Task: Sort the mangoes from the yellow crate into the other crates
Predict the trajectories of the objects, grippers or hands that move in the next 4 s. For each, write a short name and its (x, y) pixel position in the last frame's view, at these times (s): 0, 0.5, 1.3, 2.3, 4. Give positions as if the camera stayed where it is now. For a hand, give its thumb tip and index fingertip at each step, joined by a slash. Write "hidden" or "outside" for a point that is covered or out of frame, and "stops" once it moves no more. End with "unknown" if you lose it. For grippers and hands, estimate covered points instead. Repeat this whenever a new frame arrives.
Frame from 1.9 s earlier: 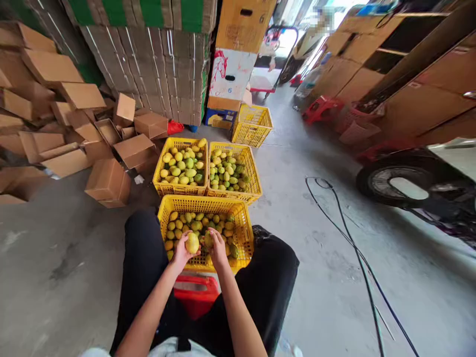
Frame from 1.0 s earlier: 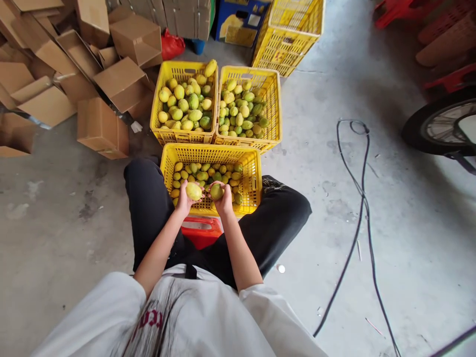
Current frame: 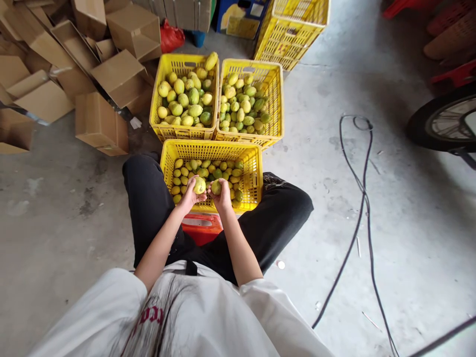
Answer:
left hand: (198, 174)/(199, 175) (205, 183)/(204, 181) (184, 173)/(191, 178) (193, 180)/(191, 175) (192, 179)/(192, 173)

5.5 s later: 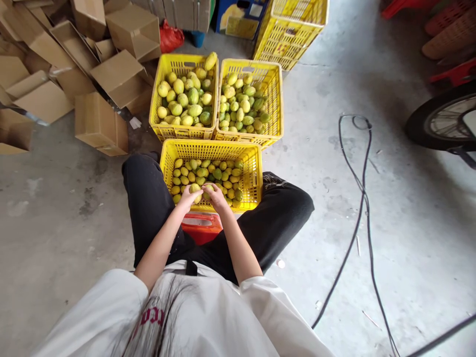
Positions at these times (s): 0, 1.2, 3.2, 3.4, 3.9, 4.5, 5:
right hand: (200, 185)/(204, 186) (210, 182)/(209, 180) stops

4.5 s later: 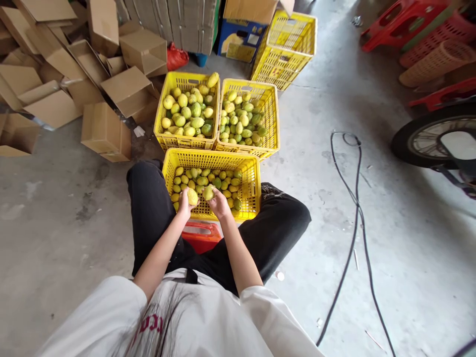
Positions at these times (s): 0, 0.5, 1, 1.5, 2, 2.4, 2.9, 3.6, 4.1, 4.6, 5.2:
left hand: (190, 184)/(189, 191) (203, 191)/(199, 191) (198, 188)/(193, 188) (196, 189)/(198, 187) (201, 183)/(195, 187) (203, 190)/(199, 187) (201, 190)/(193, 189) (205, 193)/(196, 191) (197, 192)/(195, 191) (206, 194)/(199, 192) (194, 190)/(194, 190)
right hand: (212, 189)/(212, 188) (210, 189)/(211, 188) (216, 188)/(216, 186) (212, 188)/(214, 186) (212, 189)/(213, 186) (210, 193)/(217, 188) (211, 192)/(211, 190) (207, 193)/(208, 190) (207, 190)/(210, 189) (205, 195)/(210, 191) (209, 190)/(213, 190)

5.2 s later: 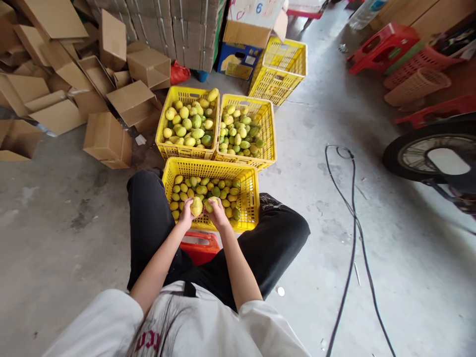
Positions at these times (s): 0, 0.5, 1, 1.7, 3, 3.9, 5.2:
left hand: (193, 199)/(193, 199) (201, 200)/(197, 199) (201, 198)/(194, 194) (199, 199)/(194, 195) (207, 201)/(202, 200) (202, 196)/(198, 194) (195, 194)/(192, 194)

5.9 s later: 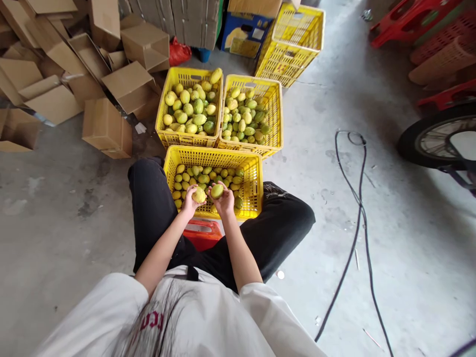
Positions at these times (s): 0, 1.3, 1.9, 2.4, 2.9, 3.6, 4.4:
left hand: (198, 186)/(196, 186) (200, 190)/(197, 188) (195, 188)/(195, 187) (197, 184)/(197, 186) (186, 186)/(193, 184) (191, 184)/(196, 184) (200, 186)/(196, 186)
right hand: (222, 188)/(220, 182) (224, 188)/(221, 183) (222, 187)/(220, 183) (212, 188)/(213, 186) (218, 186)/(218, 184) (213, 187)/(215, 185) unknown

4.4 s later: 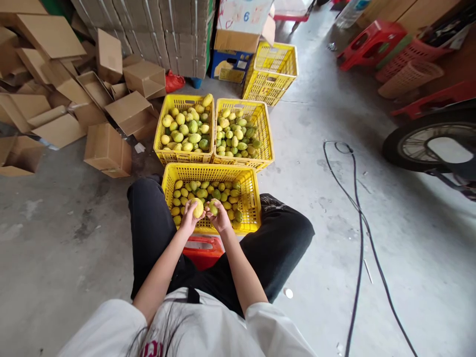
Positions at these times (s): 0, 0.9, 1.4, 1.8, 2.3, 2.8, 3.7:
yellow mango: (197, 207) (197, 208) (200, 209) (199, 208) (198, 206) (200, 206) (184, 225)
yellow-green mango: hidden (211, 207) (213, 206) (210, 204) (212, 203) (218, 204) (213, 223)
left hand: (198, 201)/(194, 201) (200, 202)/(197, 199) (204, 203)/(197, 199) (201, 200)/(195, 197) (205, 200)/(198, 196) (201, 199)/(198, 197) (184, 219)/(183, 217)

